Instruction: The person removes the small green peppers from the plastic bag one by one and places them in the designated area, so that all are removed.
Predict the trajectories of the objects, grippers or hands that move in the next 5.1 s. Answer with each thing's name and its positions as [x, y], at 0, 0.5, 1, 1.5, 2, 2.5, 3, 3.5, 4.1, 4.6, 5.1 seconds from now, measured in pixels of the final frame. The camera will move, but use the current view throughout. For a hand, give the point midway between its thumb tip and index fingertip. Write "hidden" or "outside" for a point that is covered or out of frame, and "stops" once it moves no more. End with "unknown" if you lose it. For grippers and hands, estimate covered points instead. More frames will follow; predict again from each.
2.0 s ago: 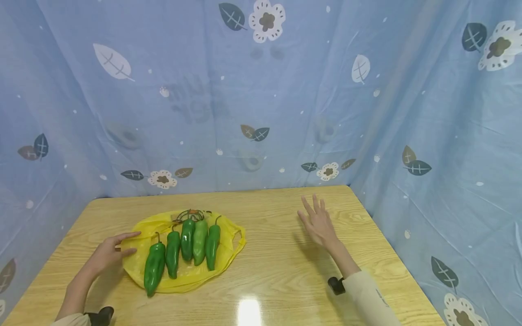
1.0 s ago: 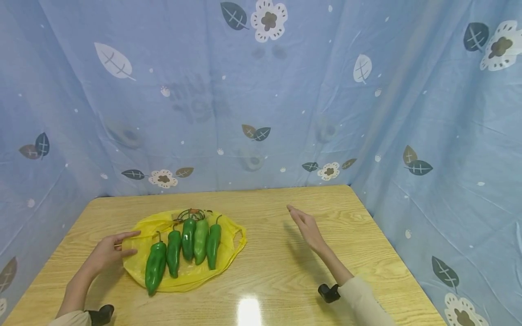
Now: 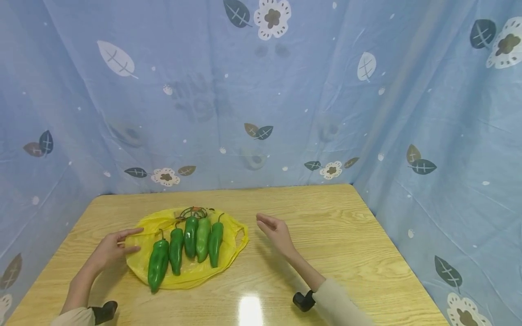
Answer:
dark green pepper: [215, 243] [215, 243] [215, 243] [215, 241] [216, 240] [217, 237] [220, 236] [226, 231] [241, 226] [253, 219] [257, 214]
right hand: [259, 221] [228, 232] [214, 242] [216, 246] [216, 245] [216, 245] [223, 245] [229, 242] [244, 236] [256, 230] [259, 225]

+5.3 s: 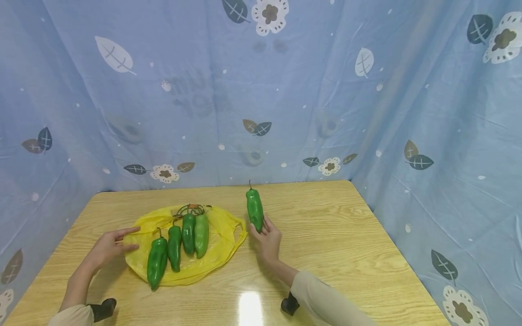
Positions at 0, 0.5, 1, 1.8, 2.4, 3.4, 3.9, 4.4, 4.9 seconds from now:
dark green pepper: [254, 209] [255, 198] [258, 200] [259, 201] [258, 205] stops
right hand: [258, 220] [256, 208] [258, 208] [259, 209] [260, 212] [261, 215] [263, 208] [267, 212] [259, 223]

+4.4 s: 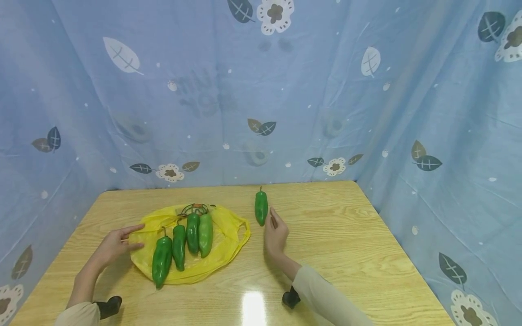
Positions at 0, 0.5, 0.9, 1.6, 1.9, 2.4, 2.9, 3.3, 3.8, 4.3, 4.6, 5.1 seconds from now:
right hand: [271, 213] [263, 223] [254, 230] [225, 241] [217, 241] [207, 240] [208, 231] [210, 232] [206, 235] [207, 236] [206, 238] [210, 234]

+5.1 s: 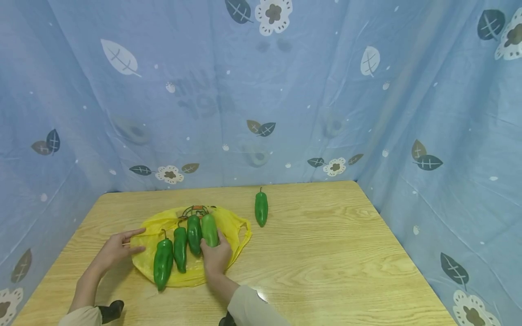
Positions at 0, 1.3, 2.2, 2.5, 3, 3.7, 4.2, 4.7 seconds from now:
light green pepper: [210, 232] [229, 208] [260, 199] [267, 199] [279, 197] [283, 200] [282, 196] [279, 199]
right hand: [210, 236] [229, 213] [261, 204] [268, 203] [280, 201] [284, 203] [283, 200] [280, 203]

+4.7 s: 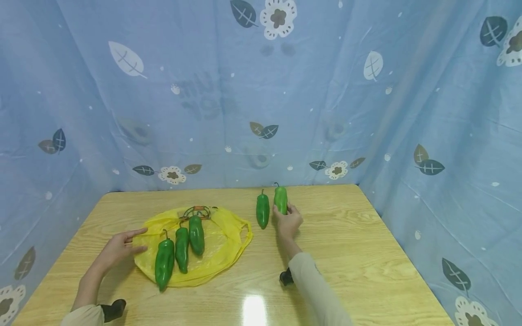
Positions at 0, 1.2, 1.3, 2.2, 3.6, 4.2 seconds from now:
right hand: [281, 205] [279, 209] [279, 209] [287, 198] [215, 226] [199, 226]

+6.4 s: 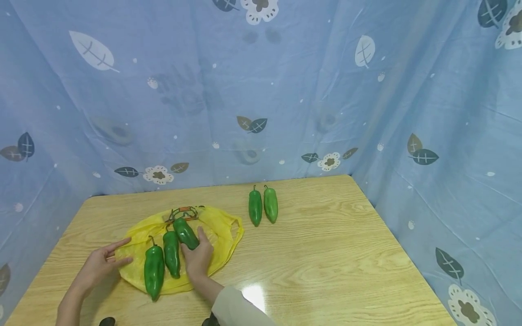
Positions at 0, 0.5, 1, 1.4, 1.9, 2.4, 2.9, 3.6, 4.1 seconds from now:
dark green pepper: [186, 234] [186, 234] [185, 231] [185, 229] [190, 230] [192, 233] [197, 236] [208, 238] [224, 234]
right hand: [190, 237] [188, 240] [185, 238] [186, 237] [189, 237] [192, 240] [197, 243] [209, 245] [225, 241]

